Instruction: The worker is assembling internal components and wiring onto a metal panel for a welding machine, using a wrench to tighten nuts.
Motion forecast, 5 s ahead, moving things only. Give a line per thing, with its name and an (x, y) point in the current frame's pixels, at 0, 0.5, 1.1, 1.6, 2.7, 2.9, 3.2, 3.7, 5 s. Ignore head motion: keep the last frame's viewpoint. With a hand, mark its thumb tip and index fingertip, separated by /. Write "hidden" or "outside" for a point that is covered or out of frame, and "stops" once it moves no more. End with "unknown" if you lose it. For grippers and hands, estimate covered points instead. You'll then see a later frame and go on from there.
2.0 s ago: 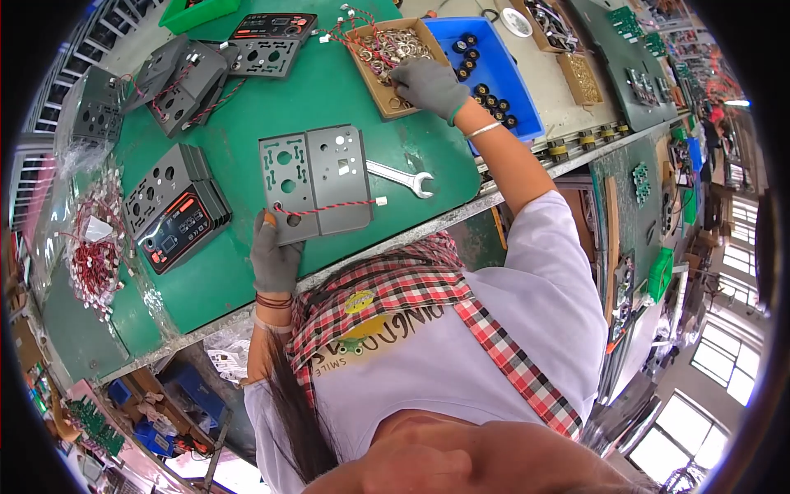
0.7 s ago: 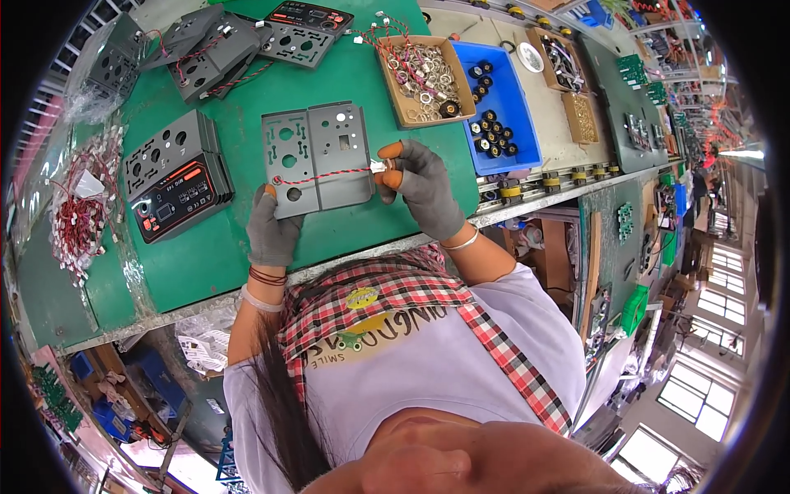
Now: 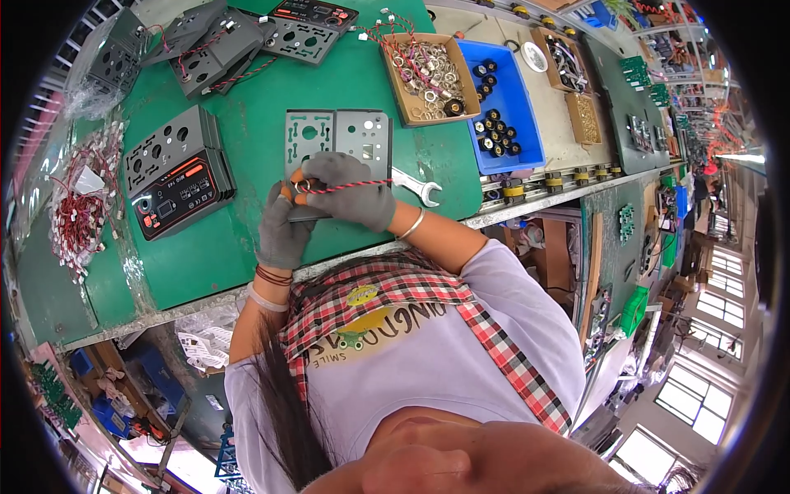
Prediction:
gray metal panel: (338, 151) (341, 145) (341, 144) (338, 144) (341, 151) (339, 145) (349, 143) (345, 152) (341, 179)
silver open-end wrench: (405, 180) (405, 180) (405, 180) (405, 180) (405, 180) (405, 180) (405, 180) (405, 180) (373, 168)
red and black twisted wire with switch: (346, 186) (347, 198) (348, 207) (347, 206) (344, 211) (342, 208) (331, 209) (314, 210) (352, 213)
left hand: (281, 196)/(296, 175) (282, 196)/(300, 181) (291, 196)/(302, 181) (307, 203)/(301, 193) (300, 203)/(297, 192) (308, 209)/(299, 196) (301, 207)/(291, 184) (294, 200)/(289, 185) (302, 212)/(308, 192)
right hand: (305, 196)/(304, 176) (299, 188)/(298, 169) (306, 189)/(306, 167) (311, 190)/(307, 169) (323, 190)/(315, 175) (323, 190)/(314, 181) (298, 194)/(290, 179) (286, 190)/(292, 172) (340, 182)/(340, 170)

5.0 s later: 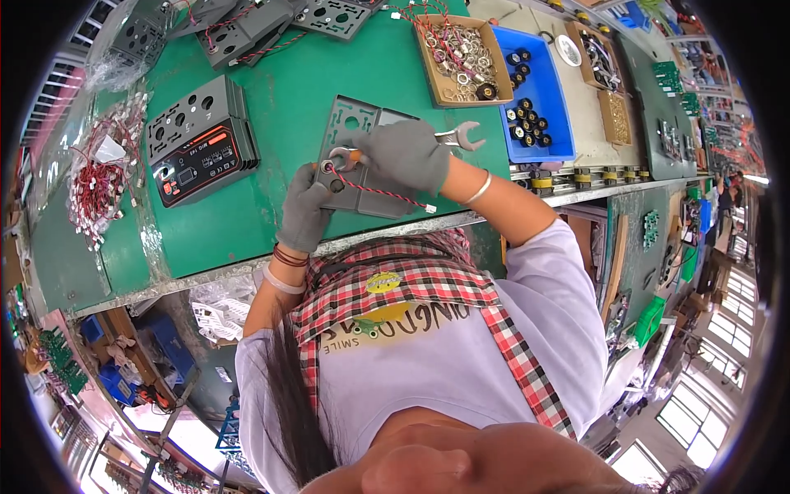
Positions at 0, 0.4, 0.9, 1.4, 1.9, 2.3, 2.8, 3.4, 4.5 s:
gray metal panel: (368, 154) (369, 166) (374, 144) (322, 112) (231, 16) outside stops
silver open-end wrench: (401, 147) (398, 138) (396, 171) (432, 133) (409, 134) (409, 134) (401, 130) (403, 130) (397, 128)
flat wooden stick: (616, 266) (616, 266) (616, 266) (616, 266) (616, 266) (614, 295) (634, 270) (672, 191) (665, 176)
red and black twisted wire with switch: (377, 191) (377, 193) (375, 193) (339, 149) hidden hidden hidden hidden hidden
small silver nut: (328, 167) (332, 167) (330, 168) (277, 137) hidden hidden hidden hidden hidden
left hand: (326, 187)/(334, 167) (326, 191)/(334, 167) (327, 181)/(337, 168) (289, 156)/(288, 145) (211, 18)/(184, 14) (309, 67)/(313, 55) (347, 120)/(343, 99) (354, 127)/(354, 107) (357, 136)/(349, 114)
right hand: (366, 158)/(367, 146) (363, 158)/(363, 147) (356, 169)/(366, 168) (398, 123)/(402, 114) (478, 94)/(491, 95) (604, 221)/(628, 224) (621, 178)/(631, 173) (622, 143)/(629, 119) (623, 159)/(628, 152)

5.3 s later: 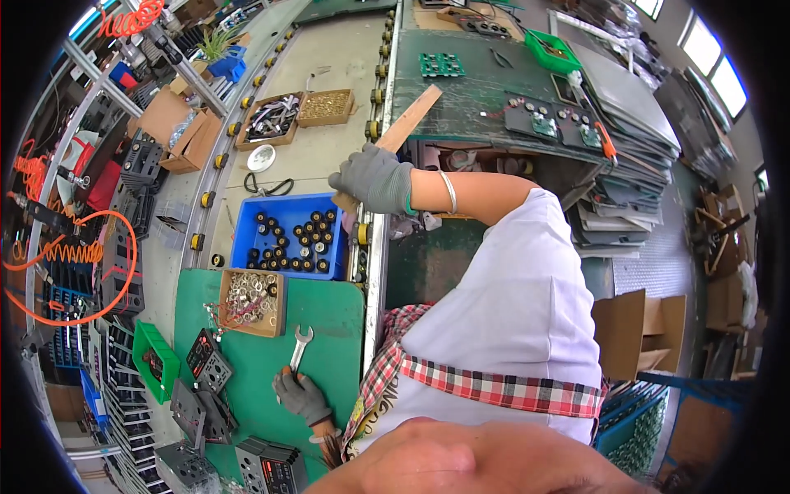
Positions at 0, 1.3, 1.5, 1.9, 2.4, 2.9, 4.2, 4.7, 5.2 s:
gray metal panel: (268, 469) (268, 469) (270, 471) (255, 486) (316, 394) (310, 399) (305, 407) stops
silver open-end wrench: (295, 361) (267, 413) (276, 405) (271, 397) stops
flat wooden stick: (395, 138) (458, 105) stops
red and black twisted wire with switch: hidden hidden hidden hidden (213, 326) (303, 367) (313, 412) stops
left hand: (301, 377)/(288, 370) (283, 463)/(268, 468) (262, 442)/(248, 455) (259, 472)/(252, 483) (321, 422)/(313, 426) (324, 418)/(320, 425) (323, 424)/(312, 429) (329, 424)/(319, 428) (329, 427)/(321, 432)
right hand: (357, 194)/(347, 184) (301, 354)/(289, 353) (311, 369)/(298, 369) (264, 308)/(259, 303) (237, 305)/(230, 298) (302, 329)/(286, 328) (319, 406)/(308, 406) (326, 402)/(304, 406) (331, 403)/(305, 406)

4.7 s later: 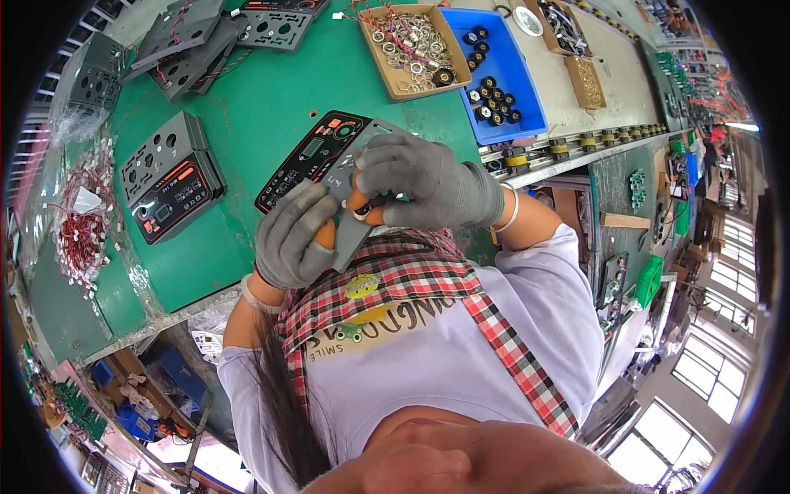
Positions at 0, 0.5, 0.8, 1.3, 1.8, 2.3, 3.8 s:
gray metal panel: (331, 175) (331, 176) (328, 176) (308, 160) (343, 194) (318, 199) (322, 169)
red and black twisted wire with switch: (362, 211) (363, 218) (362, 216) (350, 216) (340, 252) (318, 190) (316, 128)
left hand: (330, 227)/(325, 222) (331, 233)/(326, 230) (329, 229)/(326, 225) (261, 204)/(250, 177) (262, 227)/(297, 183) (235, 195)/(269, 178) (242, 189)/(270, 163)
right hand: (382, 216)/(363, 191) (387, 224)/(365, 195) (373, 225)/(364, 193) (343, 214)/(336, 206) (307, 243)/(307, 237) (379, 77)/(373, 71) (379, 86)/(363, 71)

